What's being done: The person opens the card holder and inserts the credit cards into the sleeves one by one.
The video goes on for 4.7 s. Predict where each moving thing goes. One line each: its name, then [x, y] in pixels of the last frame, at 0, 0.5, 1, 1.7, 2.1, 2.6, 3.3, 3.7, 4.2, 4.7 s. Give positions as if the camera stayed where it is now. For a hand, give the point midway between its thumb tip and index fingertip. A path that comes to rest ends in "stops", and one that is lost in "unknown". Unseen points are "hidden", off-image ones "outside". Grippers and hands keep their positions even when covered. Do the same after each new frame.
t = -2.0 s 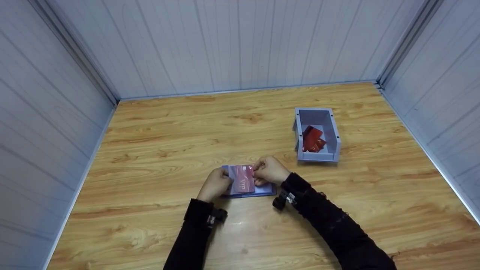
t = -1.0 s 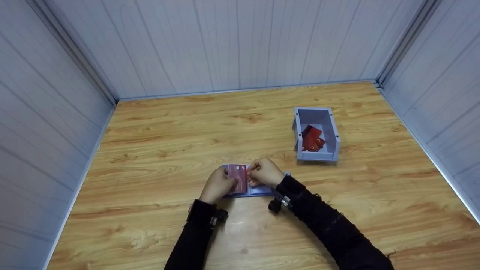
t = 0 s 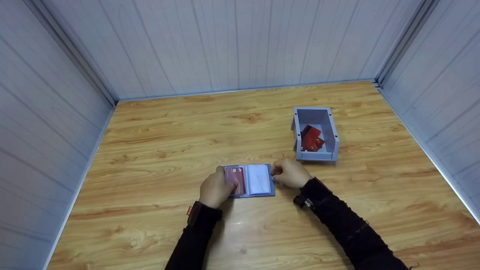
red VIP card: [311, 135] [311, 135] [311, 135] [311, 135] [311, 135] [306, 131] [304, 130] [305, 127] [306, 128] [294, 121]
left hand: [227, 177] [228, 178] [238, 179] stops
right hand: [271, 176] [271, 177] [271, 176] [302, 129] [306, 127] [304, 135] [306, 131] [306, 131] [311, 125] [300, 119]

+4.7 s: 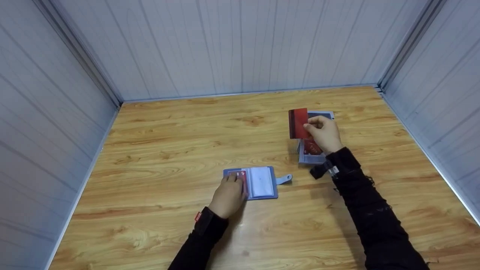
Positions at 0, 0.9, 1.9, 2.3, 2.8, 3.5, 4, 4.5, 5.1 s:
red VIP card: [299, 124] [264, 166] [263, 173] [263, 173] [262, 174] [243, 172] [242, 181] [246, 182] [250, 182]
left hand: [240, 184] [240, 185] [248, 171] [250, 168] [253, 174] [233, 164] [232, 172] [235, 175] [239, 178]
right hand: [303, 123] [268, 167] [267, 173] [267, 173] [266, 174] [271, 177] stops

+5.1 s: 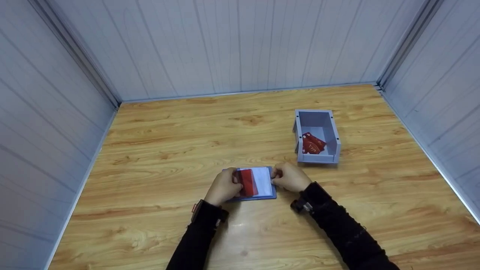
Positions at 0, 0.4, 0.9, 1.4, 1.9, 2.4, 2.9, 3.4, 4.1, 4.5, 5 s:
red VIP card: [248, 182] [252, 182] [257, 183] stops
left hand: [238, 178] [242, 174] [246, 175] [247, 182] [247, 174] [241, 181] stops
right hand: [271, 180] [271, 180] [271, 180] [271, 180] [271, 180] [271, 180] [271, 173] [301, 130] [308, 137] [308, 144] [308, 145]

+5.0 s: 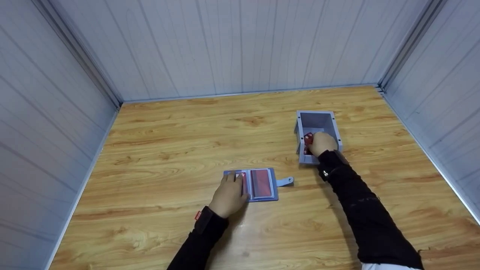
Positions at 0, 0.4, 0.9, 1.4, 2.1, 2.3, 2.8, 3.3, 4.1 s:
red VIP card: [309, 138] [309, 138] [309, 136] [309, 136] [309, 135] [310, 135] [315, 122] [288, 144] [273, 171]
right hand: [309, 146] [309, 142] [309, 141] [310, 139] [312, 135] [312, 136] [318, 119] [290, 140] [276, 169]

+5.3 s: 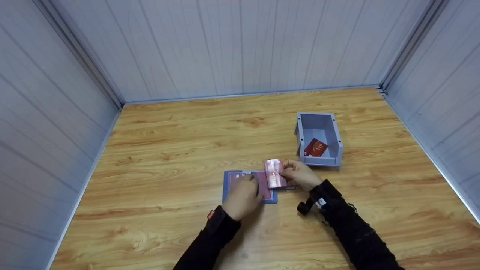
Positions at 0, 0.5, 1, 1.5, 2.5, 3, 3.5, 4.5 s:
red VIP card: [261, 184] [260, 179] [259, 176] [249, 177] [242, 188] stops
red VIP card: [275, 173] [275, 173] [275, 174] [275, 174] [273, 176] [263, 182] [257, 184] [252, 186]
left hand: [256, 188] [266, 188] [264, 186] [247, 172] [230, 184] stops
right hand: [279, 171] [278, 171] [278, 170] [277, 171] [275, 172] [265, 178] [259, 181] [255, 181]

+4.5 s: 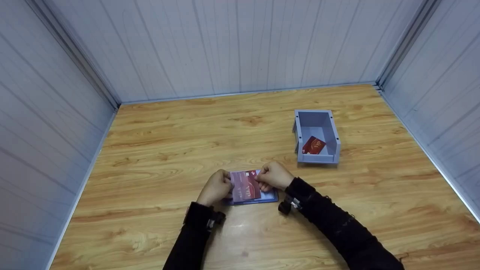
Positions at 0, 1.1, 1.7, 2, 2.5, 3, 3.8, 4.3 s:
left hand: [228, 181] [231, 182] [230, 180] [230, 182] [243, 187] stops
right hand: [254, 180] [250, 181] [261, 179] [264, 179] [265, 178] [285, 145] [309, 143] [306, 146]

